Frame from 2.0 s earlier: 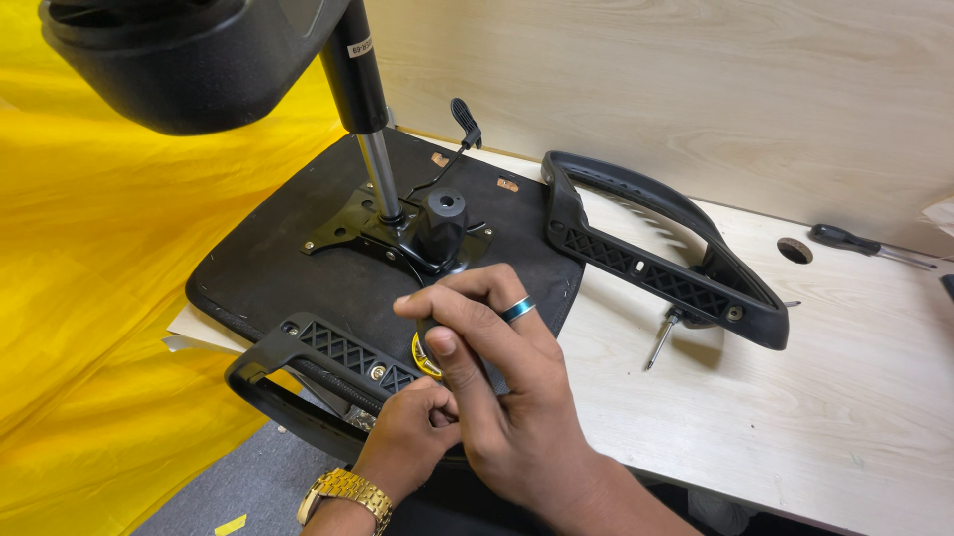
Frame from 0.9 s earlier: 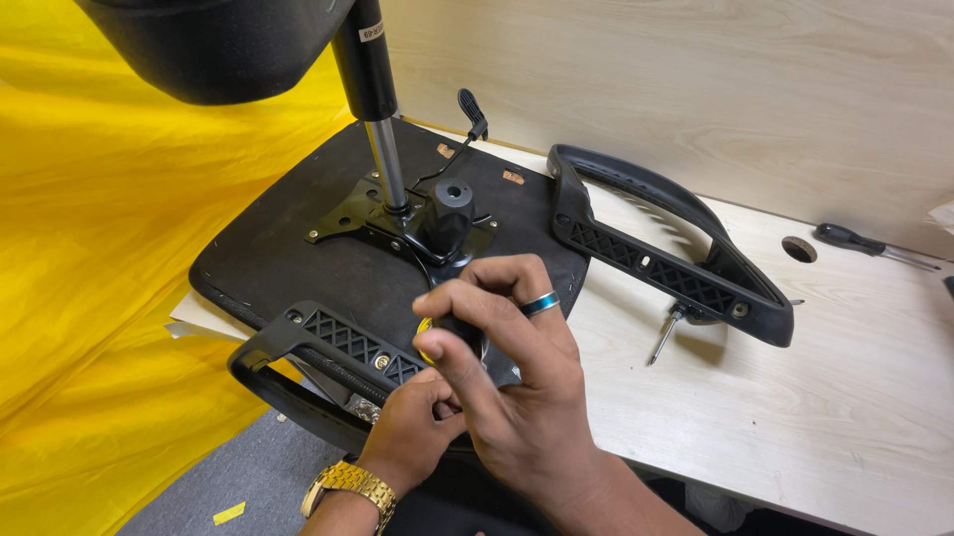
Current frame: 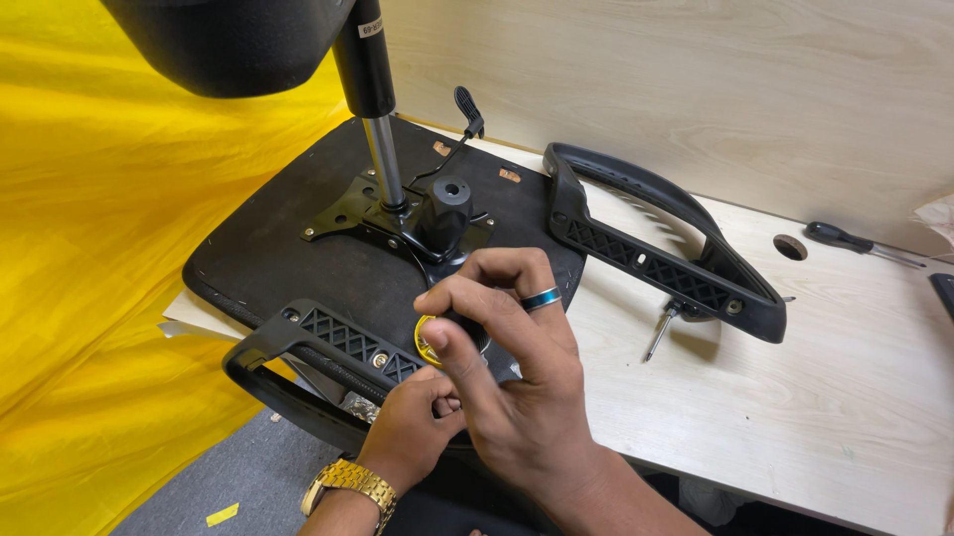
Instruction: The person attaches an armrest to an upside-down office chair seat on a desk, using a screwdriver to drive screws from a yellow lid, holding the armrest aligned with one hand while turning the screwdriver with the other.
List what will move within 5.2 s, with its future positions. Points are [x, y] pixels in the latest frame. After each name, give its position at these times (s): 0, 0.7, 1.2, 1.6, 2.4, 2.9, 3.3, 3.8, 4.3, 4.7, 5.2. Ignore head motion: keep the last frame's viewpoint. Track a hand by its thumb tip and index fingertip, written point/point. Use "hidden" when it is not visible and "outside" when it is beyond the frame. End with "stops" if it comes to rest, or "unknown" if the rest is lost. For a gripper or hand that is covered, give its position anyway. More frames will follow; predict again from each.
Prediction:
black-handled screwdriver: [465, 337] [476, 331] [483, 330] [478, 335] [492, 345] [475, 353] [470, 339] [473, 310] [484, 353] [490, 359] [472, 349]
left hand: [475, 413]/[458, 407] [474, 420]/[475, 389] [476, 416]/[477, 391] [475, 415]/[478, 395] [481, 418]/[471, 406] [476, 409]/[455, 412] [476, 407]/[453, 411] [477, 416]/[460, 402] [477, 406]/[464, 396] [485, 414]/[465, 405] [485, 415]/[462, 409]
right hand: [431, 326]/[428, 299] [471, 302]/[452, 272] [480, 292]/[469, 269] [477, 310]/[461, 284] [473, 316]/[465, 291] [445, 353]/[437, 329] [442, 346]/[440, 316] [436, 296]/[441, 267] [447, 365]/[451, 322] [496, 341]/[479, 319] [480, 332]/[463, 305]

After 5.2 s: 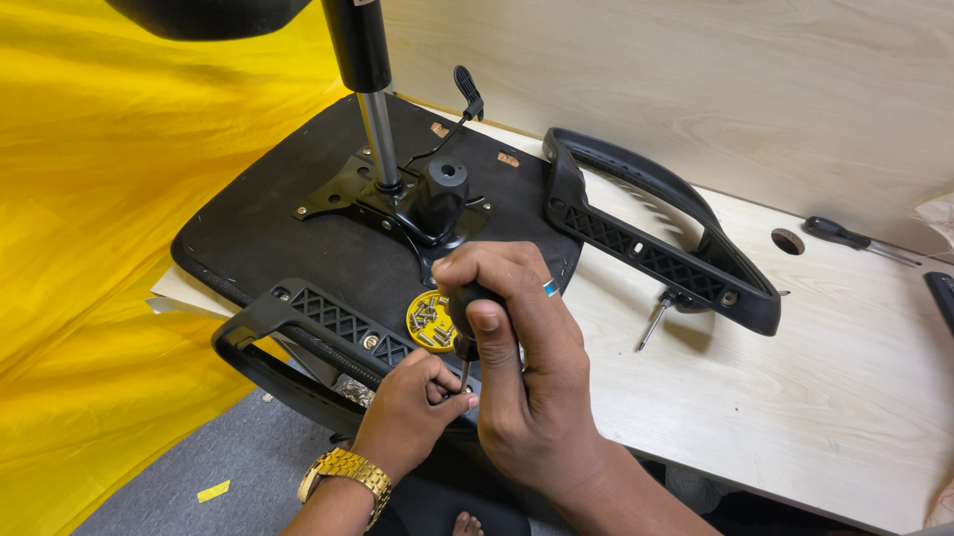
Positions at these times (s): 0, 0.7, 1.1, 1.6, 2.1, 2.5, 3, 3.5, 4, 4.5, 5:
black-handled screwdriver: [465, 331] [452, 306] [434, 306] [414, 324] [447, 297] [435, 305] [451, 312] [463, 315] [482, 312] [479, 303] [468, 294]
left hand: [476, 401]/[453, 394] [470, 403]/[464, 391] [473, 405]/[459, 399] [467, 384]/[467, 376] [466, 398]/[447, 396] [472, 385]/[469, 370] [466, 403]/[454, 395] [466, 403]/[455, 395] [470, 409]/[465, 384] [473, 407]/[467, 388] [471, 406]/[459, 395]
right hand: [475, 314]/[457, 285] [413, 302]/[417, 266] [434, 281]/[412, 264] [390, 306]/[373, 287] [423, 281]/[418, 254] [406, 285]/[396, 268] [425, 288]/[414, 278] [451, 298]/[435, 276] [469, 277]/[460, 254] [449, 287]/[458, 251] [437, 278]/[446, 254]

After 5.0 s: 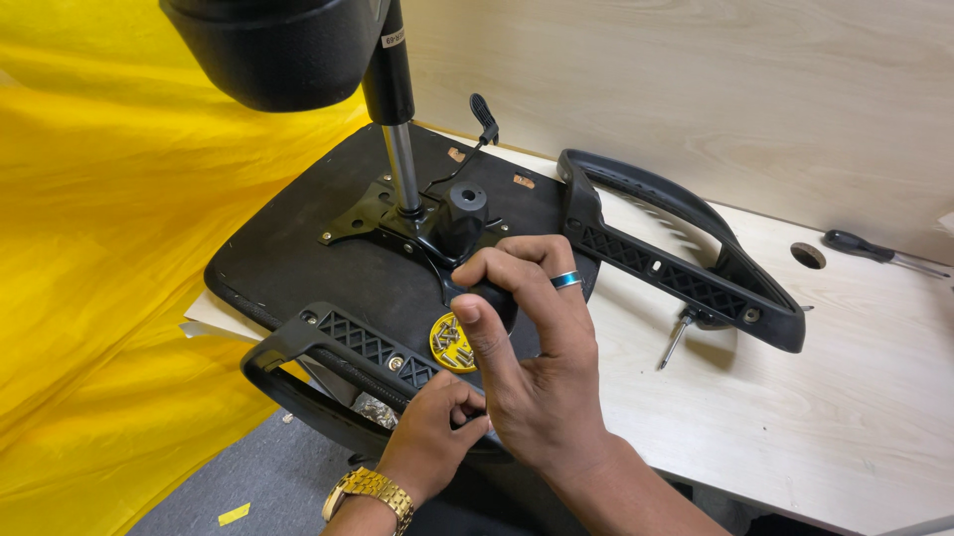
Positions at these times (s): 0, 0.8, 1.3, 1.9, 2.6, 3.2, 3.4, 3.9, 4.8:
black-handled screwdriver: [490, 316] [507, 331] [500, 339] [484, 330] [489, 345] [515, 342] [509, 346] [494, 357] [503, 360]
left hand: [492, 423]/[480, 412] [484, 428]/[482, 389] [486, 423]/[482, 402] [488, 426]/[489, 397] [488, 419]/[482, 403] [490, 416]/[475, 408] [491, 418]/[474, 412] [492, 416]/[479, 401] [492, 409]/[484, 395]
right hand: [462, 301]/[470, 279] [482, 311]/[473, 304] [453, 325]/[458, 310] [450, 321]/[448, 301] [486, 311]/[466, 298] [500, 325]/[490, 294] [498, 321]/[486, 289] [465, 343]/[450, 318] [471, 343]/[463, 330]

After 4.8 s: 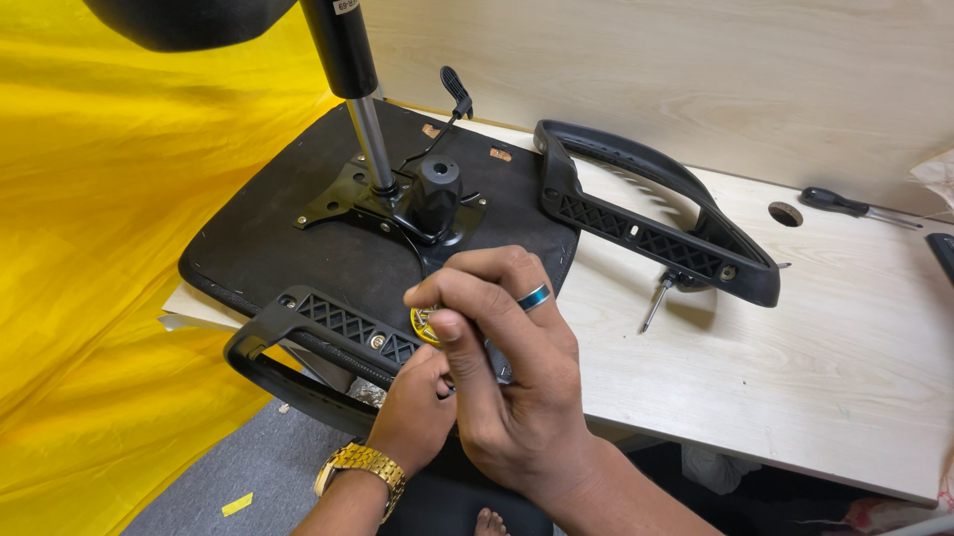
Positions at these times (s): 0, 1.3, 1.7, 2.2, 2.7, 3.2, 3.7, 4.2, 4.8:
black-handled screwdriver: [465, 328] [455, 324] [468, 308] [476, 303] [466, 308] [456, 324] [444, 322] [455, 316] [467, 312]
right hand: [430, 312]/[423, 299] [416, 316]/[419, 294] [441, 304]/[442, 277] [458, 293]/[454, 262] [462, 285]/[446, 254] [459, 309]/[439, 282] [441, 296]/[415, 288] [422, 305]/[416, 279] [439, 306]/[436, 280]

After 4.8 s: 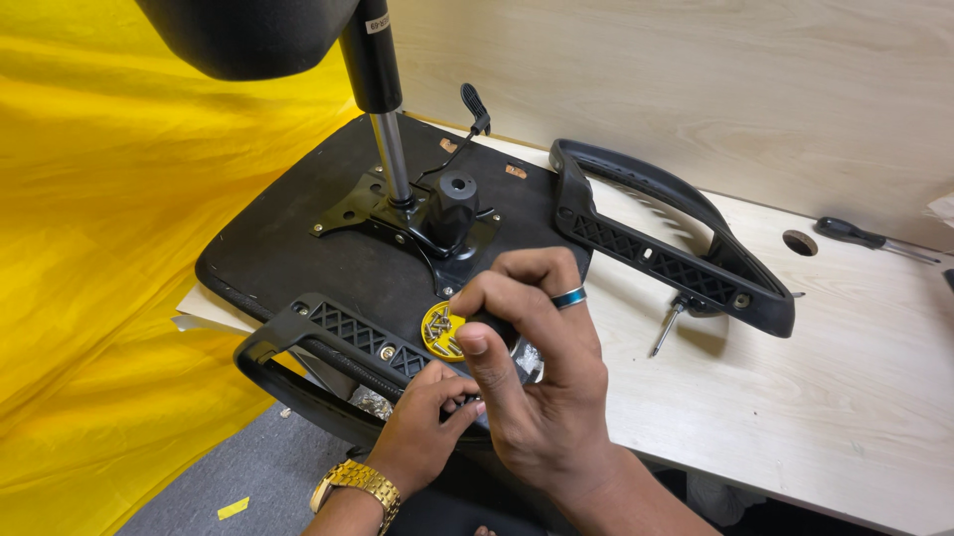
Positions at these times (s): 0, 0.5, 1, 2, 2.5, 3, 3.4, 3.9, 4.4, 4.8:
black-handled screwdriver: [492, 333] [455, 329] [469, 322] [511, 332] [512, 330] [496, 319] [513, 322] [502, 325] [497, 325] [500, 318]
left hand: [484, 409]/[485, 395] [483, 410]/[471, 409] [484, 413]/[476, 406] [484, 412]/[491, 396] [482, 415]/[482, 405] [489, 415]/[481, 406] [492, 420]/[484, 405] [489, 417]/[486, 406] [490, 418]/[481, 410] [489, 418]/[488, 397]
right hand: [466, 326]/[462, 299] [423, 315]/[419, 297] [447, 314]/[434, 291] [496, 301]/[494, 278] [494, 299]/[492, 286] [464, 302]/[472, 272] [494, 300]/[495, 277] [478, 309]/[474, 286] [498, 297]/[480, 272] [462, 310]/[470, 289]

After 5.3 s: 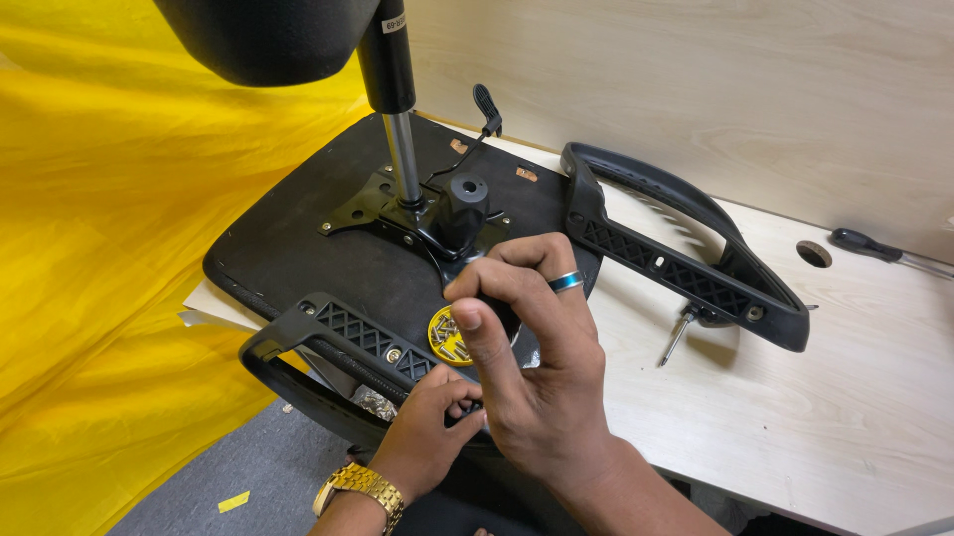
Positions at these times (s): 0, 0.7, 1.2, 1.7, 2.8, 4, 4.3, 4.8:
black-handled screwdriver: [495, 322] [471, 330] [514, 331] [500, 327] [488, 317] [474, 304] [500, 314] [473, 342]
left hand: [488, 420]/[484, 402] [488, 415]/[481, 404] [490, 419]/[490, 390] [492, 418]/[487, 406] [488, 423]/[484, 409] [494, 419]/[475, 412] [495, 420]/[483, 407] [489, 407]/[487, 372]
right hand: [460, 309]/[457, 288] [470, 318]/[447, 302] [526, 291]/[505, 263] [511, 291]/[489, 270] [445, 322]/[455, 284] [451, 301]/[438, 274] [456, 307]/[469, 273] [425, 353]/[436, 309]

